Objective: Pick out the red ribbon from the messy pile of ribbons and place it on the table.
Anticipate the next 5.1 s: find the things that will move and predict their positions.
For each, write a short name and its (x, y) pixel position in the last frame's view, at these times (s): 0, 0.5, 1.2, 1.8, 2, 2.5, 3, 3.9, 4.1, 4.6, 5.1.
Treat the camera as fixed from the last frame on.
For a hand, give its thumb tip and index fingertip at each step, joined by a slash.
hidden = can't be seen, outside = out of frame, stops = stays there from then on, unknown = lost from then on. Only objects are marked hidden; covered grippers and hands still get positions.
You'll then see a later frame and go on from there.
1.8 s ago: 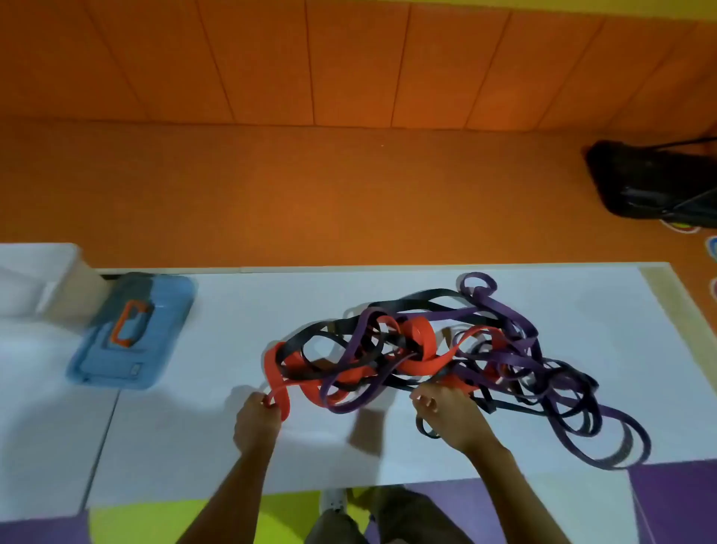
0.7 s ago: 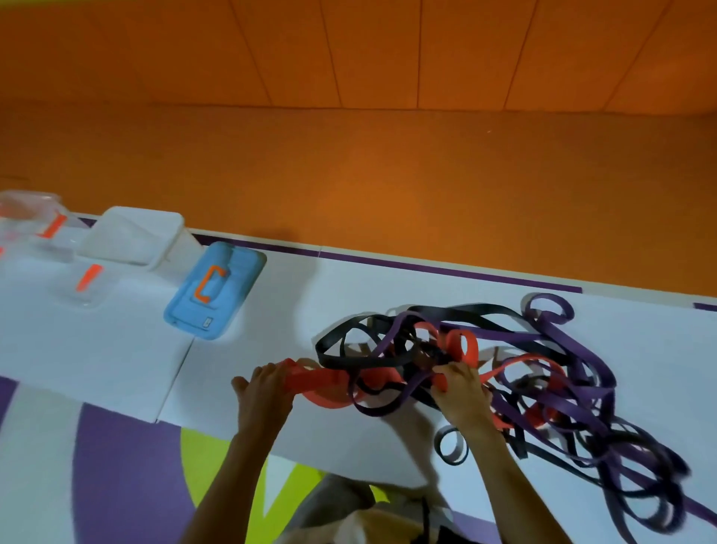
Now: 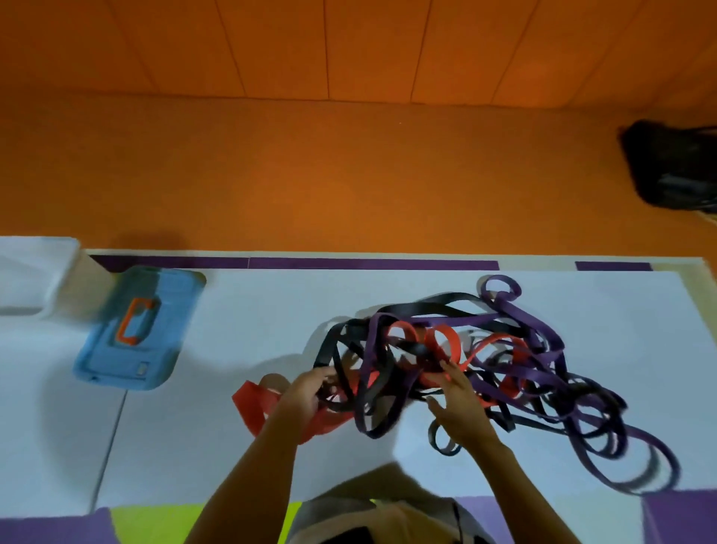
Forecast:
red ribbon: (358, 387) (360, 390) (370, 392) (368, 406) (367, 398) (352, 397) (352, 397) (445, 353) (449, 358) (452, 366) (396, 401)
black ribbon: (387, 361) (378, 364) (422, 362) (417, 366) (396, 364) (392, 368) (401, 375) (385, 372) (386, 392) (415, 389) (452, 357)
purple ribbon: (538, 370) (534, 370) (546, 378) (534, 374) (537, 377) (537, 375) (540, 373) (560, 375) (557, 379) (567, 388) (555, 380)
left hand: (346, 376)/(352, 390) (386, 433)/(388, 428) (351, 416)/(346, 417) (285, 357)/(256, 346) (284, 325)/(260, 324) (374, 357)/(361, 347) (389, 344)/(361, 351) (363, 359)/(375, 355) (365, 363)/(378, 364) (399, 358)/(405, 360) (450, 372)/(449, 357)
right hand: (429, 397)/(425, 374) (374, 397)/(389, 365) (449, 389)/(451, 375) (417, 378)/(432, 355) (394, 395)/(404, 367) (418, 374)/(410, 359) (406, 394)/(412, 373) (466, 363)/(463, 364) (461, 362)/(465, 342) (474, 382)/(469, 371) (453, 382)/(452, 359)

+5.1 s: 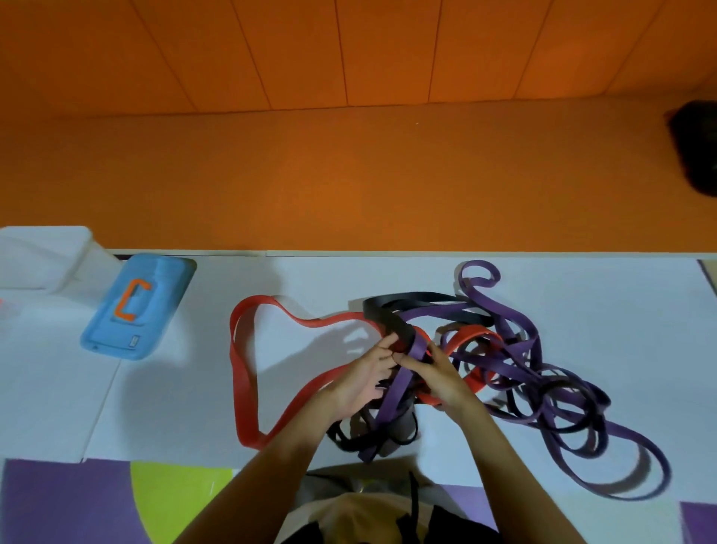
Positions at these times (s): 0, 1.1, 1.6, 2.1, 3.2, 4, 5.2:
red ribbon: (336, 374) (371, 366) (367, 321) (367, 321) (426, 352) (433, 357) (411, 360)
black ribbon: (398, 334) (424, 377) (361, 346) (369, 358) (387, 319) (387, 359) (363, 344)
purple ribbon: (515, 365) (520, 368) (518, 369) (515, 374) (528, 374) (525, 369) (520, 377)
left hand: (391, 348)/(398, 335) (372, 371)/(376, 366) (382, 353)/(367, 342) (319, 307)/(307, 335) (367, 363)/(377, 337) (396, 304)/(403, 282) (302, 315)/(294, 299)
right hand: (394, 357)/(401, 337) (438, 345)/(440, 339) (414, 328)/(392, 327) (418, 379)/(413, 361) (448, 361)/(460, 356) (463, 378)/(461, 362) (453, 366)/(455, 364)

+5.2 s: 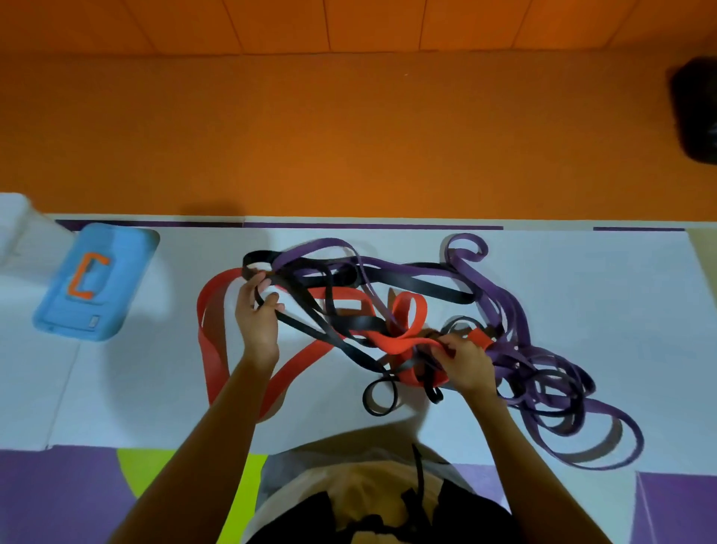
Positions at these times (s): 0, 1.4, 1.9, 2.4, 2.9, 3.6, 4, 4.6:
red ribbon: (392, 342) (331, 376) (325, 388) (299, 379) (240, 307) (222, 342) stops
black ribbon: (342, 325) (346, 339) (338, 339) (330, 344) (328, 332) (335, 307) (349, 272) (342, 283)
left hand: (275, 296)/(266, 278) (240, 390)/(248, 379) (221, 379)/(240, 343) (216, 363)/(233, 340) (267, 364)/(280, 349) (318, 324)/(313, 308) (305, 326)/(299, 324) (303, 325)/(289, 314)
right hand: (435, 346)/(437, 344) (374, 378)/(363, 357) (379, 392)/(356, 385) (365, 395)/(374, 383) (338, 339)/(339, 322) (337, 318)/(344, 322) (379, 283)/(384, 289) (356, 304)/(361, 308)

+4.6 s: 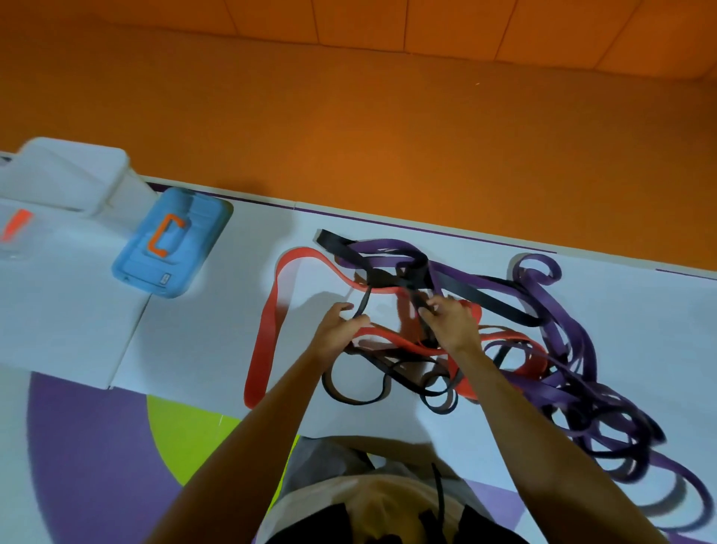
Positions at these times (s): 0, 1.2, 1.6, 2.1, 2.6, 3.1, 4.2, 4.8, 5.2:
red ribbon: (392, 337) (326, 295) (314, 281) (334, 262) (502, 353) (562, 413) (324, 332) (395, 330) (573, 311)
black ribbon: (409, 283) (399, 269) (391, 280) (402, 278) (383, 283) (408, 282) (408, 282) (408, 283) (475, 296)
left hand: (368, 318)/(353, 304) (348, 329)/(343, 295) (348, 325)/(336, 293) (334, 314)/(324, 281) (313, 356)/(308, 307) (364, 343)/(369, 323) (288, 316)/(280, 308) (440, 368)/(442, 333) (414, 315)/(410, 297)
right hand: (422, 307)/(425, 311) (378, 320)/(391, 275) (367, 322)/(372, 301) (407, 307)/(395, 297) (523, 305)/(520, 290) (512, 339)/(515, 324) (423, 346)/(412, 335) (493, 382)/(492, 363) (505, 381)/(500, 378)

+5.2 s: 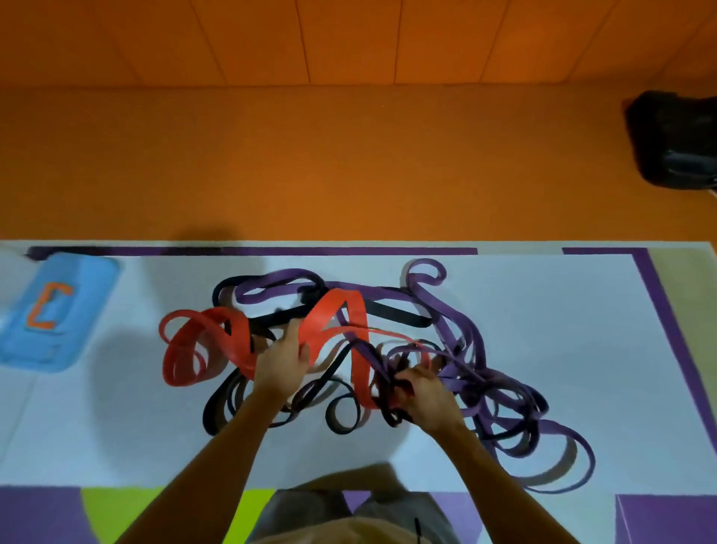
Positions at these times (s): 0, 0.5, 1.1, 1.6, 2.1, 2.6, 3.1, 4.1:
red ribbon: (314, 331) (320, 341) (340, 348) (332, 344) (301, 345) (309, 339) (304, 348) (314, 356)
black ribbon: (375, 308) (376, 309) (376, 309) (376, 309) (376, 309) (376, 309) (309, 309) (310, 310)
purple ribbon: (465, 365) (466, 339) (464, 358) (473, 360) (466, 357) (448, 358) (441, 363) (430, 377)
left hand: (305, 341)/(300, 323) (313, 354)/(302, 335) (374, 382)/(371, 368) (366, 389)/(373, 369) (320, 400)/(328, 372) (293, 385)/(327, 349) (298, 385)/(316, 369) (350, 372)/(355, 384)
right hand: (400, 386)/(398, 384) (419, 371)/(442, 329) (501, 345)/(495, 333) (408, 411)/(396, 400) (407, 410)/(401, 385) (407, 390)/(400, 393) (383, 395)/(380, 387) (368, 417)/(379, 396)

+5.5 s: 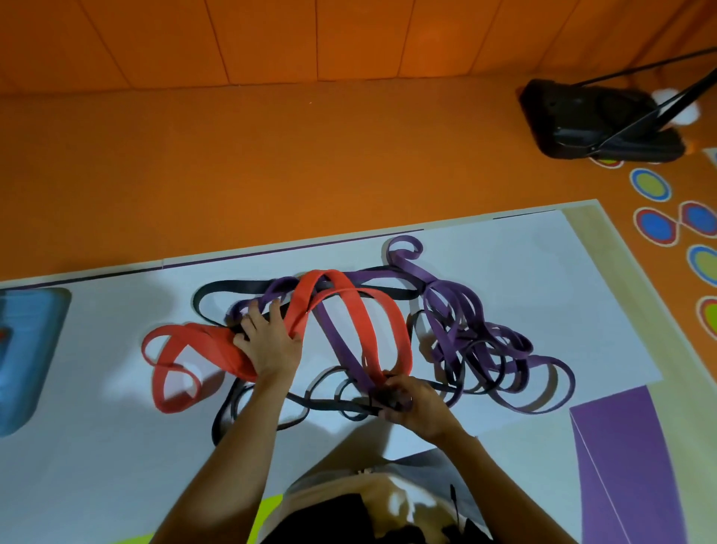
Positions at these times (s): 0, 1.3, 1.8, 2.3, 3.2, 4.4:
red ribbon: (297, 320) (318, 322) (309, 376) (300, 374) (340, 338) (148, 328)
black ribbon: (358, 406) (379, 395) stops
left hand: (297, 335)/(274, 307) (300, 350)/(290, 327) (222, 357)/(207, 359) (233, 363)/(212, 356) (369, 344)/(326, 342) (164, 353)/(140, 331)
right hand: (381, 412)/(388, 388) (463, 266)/(473, 265) (458, 310)/(459, 309) (417, 327)/(419, 318) (373, 383)/(359, 376) (306, 368)/(298, 370)

